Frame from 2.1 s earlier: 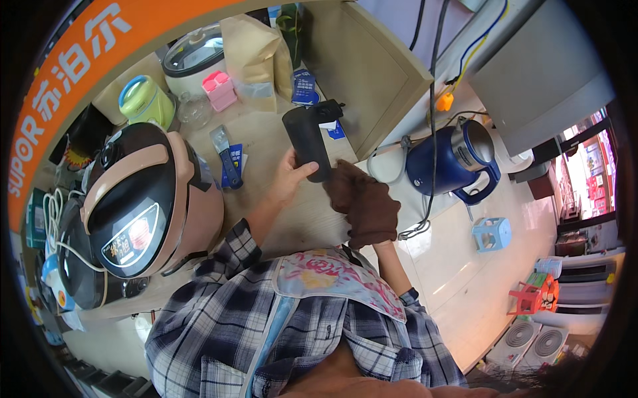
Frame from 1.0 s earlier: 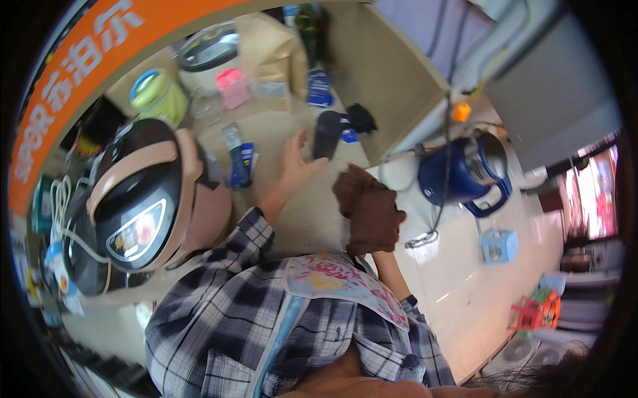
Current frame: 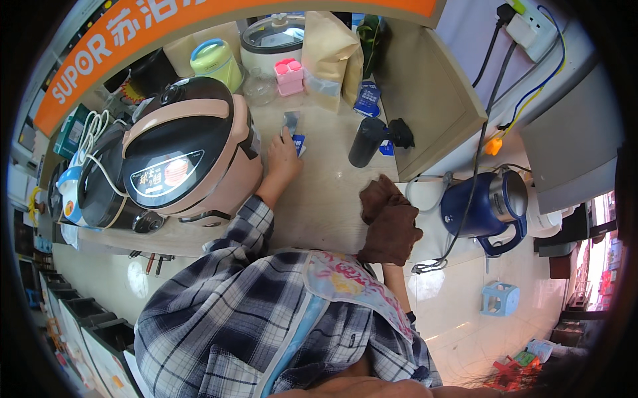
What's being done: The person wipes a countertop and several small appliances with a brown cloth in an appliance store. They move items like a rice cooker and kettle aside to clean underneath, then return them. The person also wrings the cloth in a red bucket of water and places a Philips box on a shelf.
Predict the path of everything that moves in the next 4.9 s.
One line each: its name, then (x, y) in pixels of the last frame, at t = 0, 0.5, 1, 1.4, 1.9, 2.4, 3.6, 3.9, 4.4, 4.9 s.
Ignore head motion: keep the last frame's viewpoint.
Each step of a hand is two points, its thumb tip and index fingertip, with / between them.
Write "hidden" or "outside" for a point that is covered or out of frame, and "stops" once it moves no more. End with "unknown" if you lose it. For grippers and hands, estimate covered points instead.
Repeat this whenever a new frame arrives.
metal scraper with blue handle: (289, 127) (312, 149) (324, 157) (331, 111) (373, 90) (373, 105) (357, 107) (365, 98) (380, 105) (381, 128)
blue tag with yellow 24 mark: (298, 144) (313, 169) (314, 182) (335, 139) (378, 107) (384, 124) (392, 158) stops
left hand: (298, 158)/(283, 128) (309, 176)/(297, 155) (308, 185)/(303, 165) (323, 143)/(320, 129) (368, 117)/(367, 108) (376, 128)/(369, 125) (359, 118)/(357, 115) (362, 107)/(364, 102) (384, 121)/(379, 118) (384, 134)/(380, 131)
right hand: (383, 214)/(398, 214) (388, 220)/(396, 212) (386, 215)/(398, 211) (384, 215)/(400, 220) (394, 205)/(403, 217) (390, 213)/(397, 223) (389, 213)/(399, 222) (393, 209)/(404, 221) (396, 216)/(403, 226) (394, 217)/(403, 226)

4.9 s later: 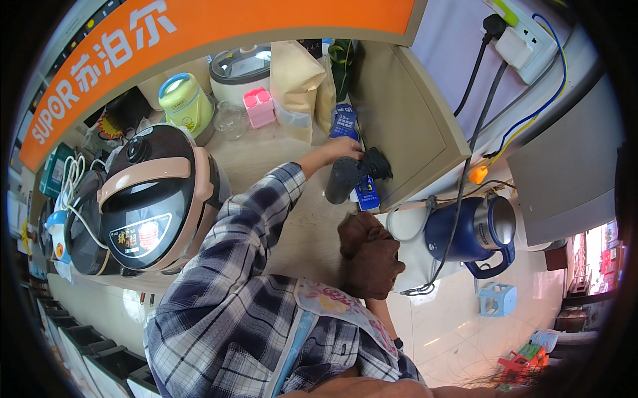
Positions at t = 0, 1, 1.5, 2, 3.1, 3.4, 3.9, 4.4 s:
brown cloth: (370, 257) (369, 257) (371, 255) (372, 255) (367, 259) (354, 257) (373, 254) (376, 260)
metal scraper with blue handle: (359, 151) (360, 166) hidden hidden hidden hidden hidden hidden
blue tag marked 35: (344, 121) (345, 120) (333, 131) (318, 215) (328, 249) (321, 246) (351, 248) (340, 244)
left hand: (362, 158)/(358, 154) (346, 142)/(334, 123) (333, 153)/(316, 132) (322, 236)/(316, 217) (326, 252)/(347, 243) (324, 219)/(351, 228) (351, 252)/(365, 251) (332, 232)/(347, 240)
right hand: (376, 245)/(386, 252) (380, 247)/(388, 253) (370, 247)/(387, 249) (358, 244)/(368, 230) (340, 260)/(352, 238) (328, 245)/(340, 223) (349, 242)/(370, 224) (348, 247)/(362, 232)

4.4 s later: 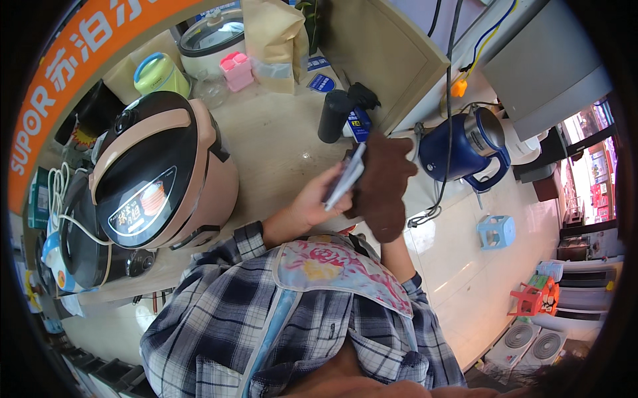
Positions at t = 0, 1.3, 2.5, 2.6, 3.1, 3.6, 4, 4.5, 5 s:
brown cloth: (384, 185) (369, 193) stops
blue tag marked 35: (346, 176) (287, 167) stops
blue shield-shaped tag: (321, 84) (321, 84) (313, 93) (301, 117) (293, 164) stops
blue tag with large white characters: (317, 63) (317, 63) (317, 63) (317, 63) (317, 63) (316, 66) (316, 69) (316, 71) (317, 79)
left hand: (336, 167)/(352, 171) (312, 98)/(310, 86) (305, 99)/(305, 83) (290, 117)/(293, 103) (308, 90)/(310, 80) (325, 79)/(321, 78) (314, 71)/(311, 67) (307, 78)/(307, 61) (307, 79)/(327, 68)
right hand: (354, 179)/(365, 160) (364, 186)/(371, 181) (365, 183)/(369, 180) (359, 188)/(368, 179) (368, 181)/(369, 182) (361, 198)/(361, 196) (363, 195)/(365, 184) (366, 187)/(372, 181) (362, 200)/(363, 187)

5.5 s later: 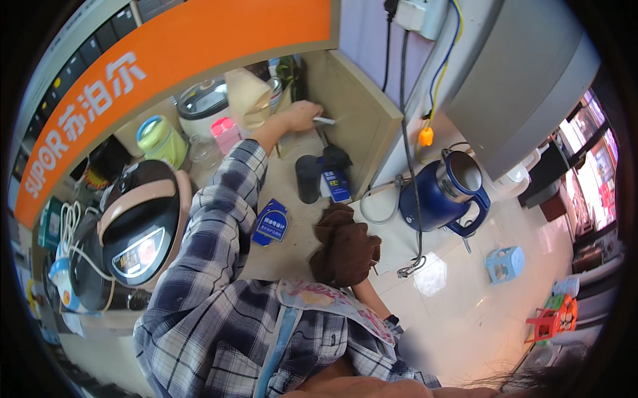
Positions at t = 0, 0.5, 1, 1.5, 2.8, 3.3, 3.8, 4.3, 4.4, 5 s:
brown cloth: (345, 248) (349, 243) (349, 261) (374, 257) (360, 243) (354, 244) (347, 244) (356, 252) (350, 250) (305, 236)
blue shield-shaped tag: (273, 223) (273, 223) (273, 223) (273, 223) (273, 223) (276, 218) (280, 214) (283, 210) (283, 210) hidden
blue tag with large white characters: (323, 120) (298, 159) (349, 209) (360, 214) (291, 227) (280, 222) (286, 214) (287, 225) (288, 225) (271, 271)
left hand: (311, 125)/(313, 119) (295, 159)/(305, 129) (334, 195)/(364, 187) (364, 222)/(389, 229) (297, 219)/(301, 203) (288, 225)/(268, 197) (290, 232)/(279, 198) (286, 237)/(270, 206) (285, 234)/(271, 205) (275, 283)/(268, 268)
right hand: (343, 240)/(342, 240) (345, 231)/(352, 230) (327, 251)/(340, 231) (363, 227)/(379, 211) (352, 229)/(361, 232) (344, 239)/(347, 241) (336, 247)/(340, 242) (342, 255)/(343, 243) (334, 253)/(334, 240) (288, 232)/(289, 232)

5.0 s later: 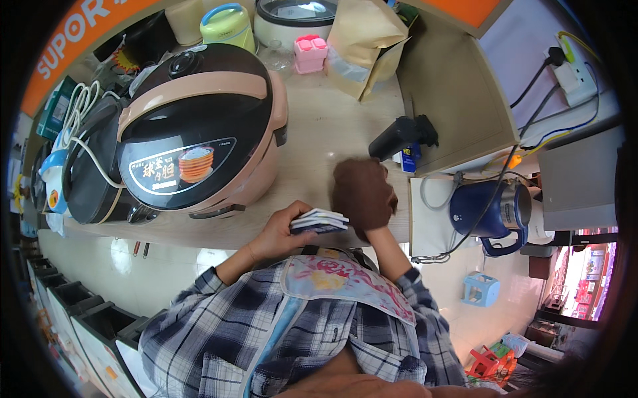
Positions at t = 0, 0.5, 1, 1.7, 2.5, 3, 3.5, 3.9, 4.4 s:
brown cloth: (363, 195) (320, 130) (291, 213) (378, 251) (202, 247) (244, 241) (368, 218) (361, 203) (344, 182)
blue tag with large white characters: (319, 223) (286, 247) (296, 278) (307, 291) (221, 311) (235, 293) (243, 268) (274, 224) (289, 220)
left hand: (315, 236)/(312, 216) (286, 260)/(279, 245) (299, 292)/(290, 276) (311, 301)/(299, 284) (227, 312)/(216, 305) (243, 296)/(230, 285) (251, 271)/(242, 258) (271, 230)/(261, 212) (295, 230)/(288, 220)
right hand: (346, 185)/(347, 185) (294, 126)/(298, 117) (275, 222)/(275, 213) (361, 249)/(362, 244) (193, 257)/(182, 249) (242, 259)/(236, 247) (357, 218)/(361, 193) (335, 204)/(344, 178) (324, 182)/(335, 162)

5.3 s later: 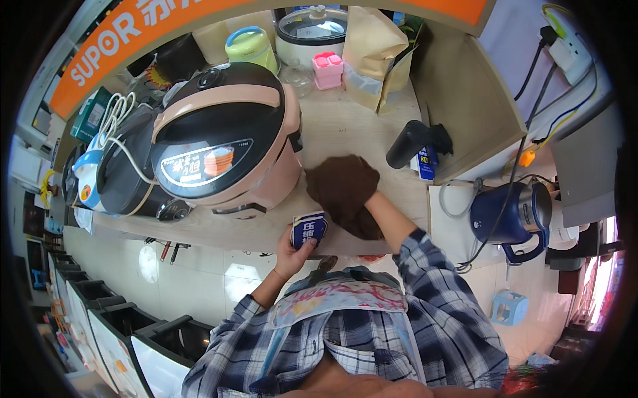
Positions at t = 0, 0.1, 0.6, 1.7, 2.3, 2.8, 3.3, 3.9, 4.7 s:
brown cloth: (344, 189) (350, 215) (429, 265) (435, 244) (436, 241) (436, 239) (436, 241) (435, 240) (447, 228)
blue tag with large white characters: (309, 230) (305, 239) (323, 220) (391, 129) (366, 167) (371, 188) stops
flat kraft paper pouch: (396, 80) (396, 80) (396, 80) (396, 80) (396, 80) (395, 69) (403, 90) (390, 73) (417, 144)
left hand: (314, 241)/(307, 228) (312, 247)/(306, 233) (317, 227)/(322, 210) (384, 137)/(381, 123) (357, 173)/(351, 154) (389, 77)/(353, 49) (384, 66)/(381, 57) (359, 64)/(354, 57) (404, 89)/(399, 67)
right hand: (327, 184)/(327, 178) (334, 214)/(335, 207) (400, 277)/(404, 268) (420, 236)/(423, 234) (423, 237)/(424, 230) (425, 232)/(424, 227) (424, 234)/(423, 231) (425, 232)/(427, 227) (428, 216)/(438, 201)

